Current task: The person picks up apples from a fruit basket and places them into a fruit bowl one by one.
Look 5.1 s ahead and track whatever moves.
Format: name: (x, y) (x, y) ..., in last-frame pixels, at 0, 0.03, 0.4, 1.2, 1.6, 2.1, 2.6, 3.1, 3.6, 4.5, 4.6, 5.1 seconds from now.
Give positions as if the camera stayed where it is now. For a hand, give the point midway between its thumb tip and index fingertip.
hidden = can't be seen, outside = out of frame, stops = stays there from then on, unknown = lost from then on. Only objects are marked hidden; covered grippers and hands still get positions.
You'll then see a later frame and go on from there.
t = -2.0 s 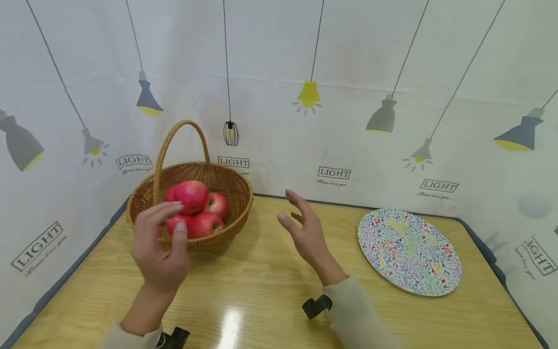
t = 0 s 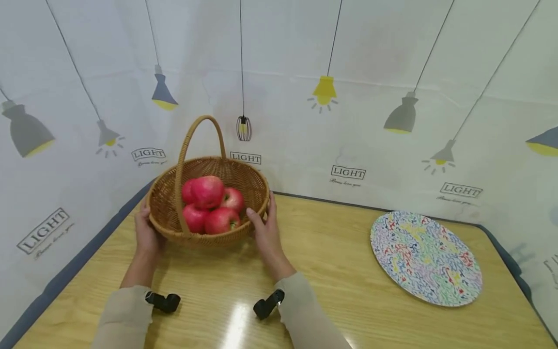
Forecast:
wicker basket with handle: (208, 199) (210, 199) (222, 200) (249, 203) (266, 203) (281, 204) stops
red apple: (208, 191) (208, 191) (208, 191) (208, 191) (208, 191) (208, 191) (208, 191) (208, 191) (208, 191) (208, 191) (290, 199) (288, 196)
left hand: (160, 196) (161, 197) (171, 197) (200, 199) (217, 196) (231, 197) (233, 194) (236, 187) stops
right hand: (263, 197) (264, 197) (273, 198) (300, 202) (316, 205) (330, 207) (334, 207) (336, 205) (333, 190) (292, 178) (289, 179) (280, 184)

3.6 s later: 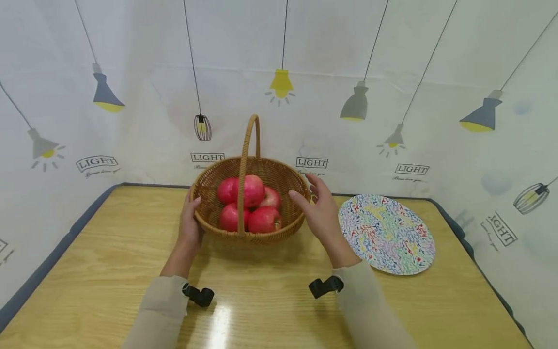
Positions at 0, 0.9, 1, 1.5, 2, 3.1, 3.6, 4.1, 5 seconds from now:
red apple: (252, 191) (252, 191) (250, 190) (249, 189) (249, 189) (269, 186) (286, 184) (302, 185) (346, 196)
right hand: (298, 181) (258, 174) (255, 175) (246, 181) (247, 183) (268, 178) (285, 182) (300, 184) (340, 192)

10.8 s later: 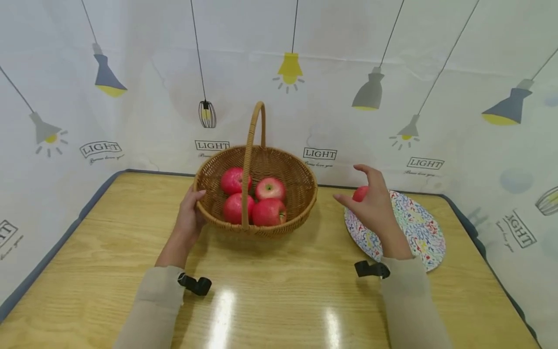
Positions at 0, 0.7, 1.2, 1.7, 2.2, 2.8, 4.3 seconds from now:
red apple: (269, 212) (269, 212) (269, 212) (269, 212) (268, 212) (267, 211) (269, 194)
right hand: (343, 179) (309, 175) (288, 175) (271, 187) (267, 202) (265, 209) (267, 192)

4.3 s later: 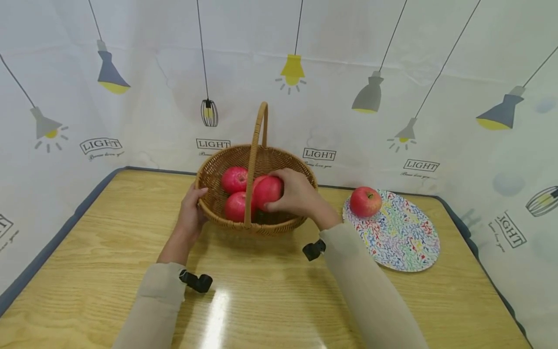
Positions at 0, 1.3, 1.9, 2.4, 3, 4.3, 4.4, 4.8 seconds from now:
red apple: (269, 193) (284, 193) (300, 194) (300, 194) (331, 197) (379, 192) (383, 192) (393, 192)
right hand: (268, 191) (279, 187) (293, 191) (292, 190) (324, 193) (372, 184) (376, 184) (386, 184)

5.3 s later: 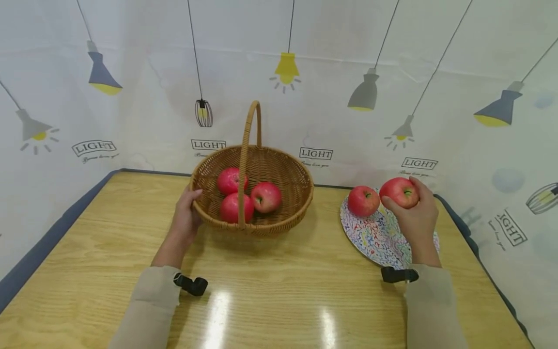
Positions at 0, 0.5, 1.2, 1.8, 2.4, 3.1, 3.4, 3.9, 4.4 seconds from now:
right hand: (394, 186) (394, 192) (395, 194) (391, 195) (387, 194) (395, 190) (393, 184) (383, 177) (332, 173)

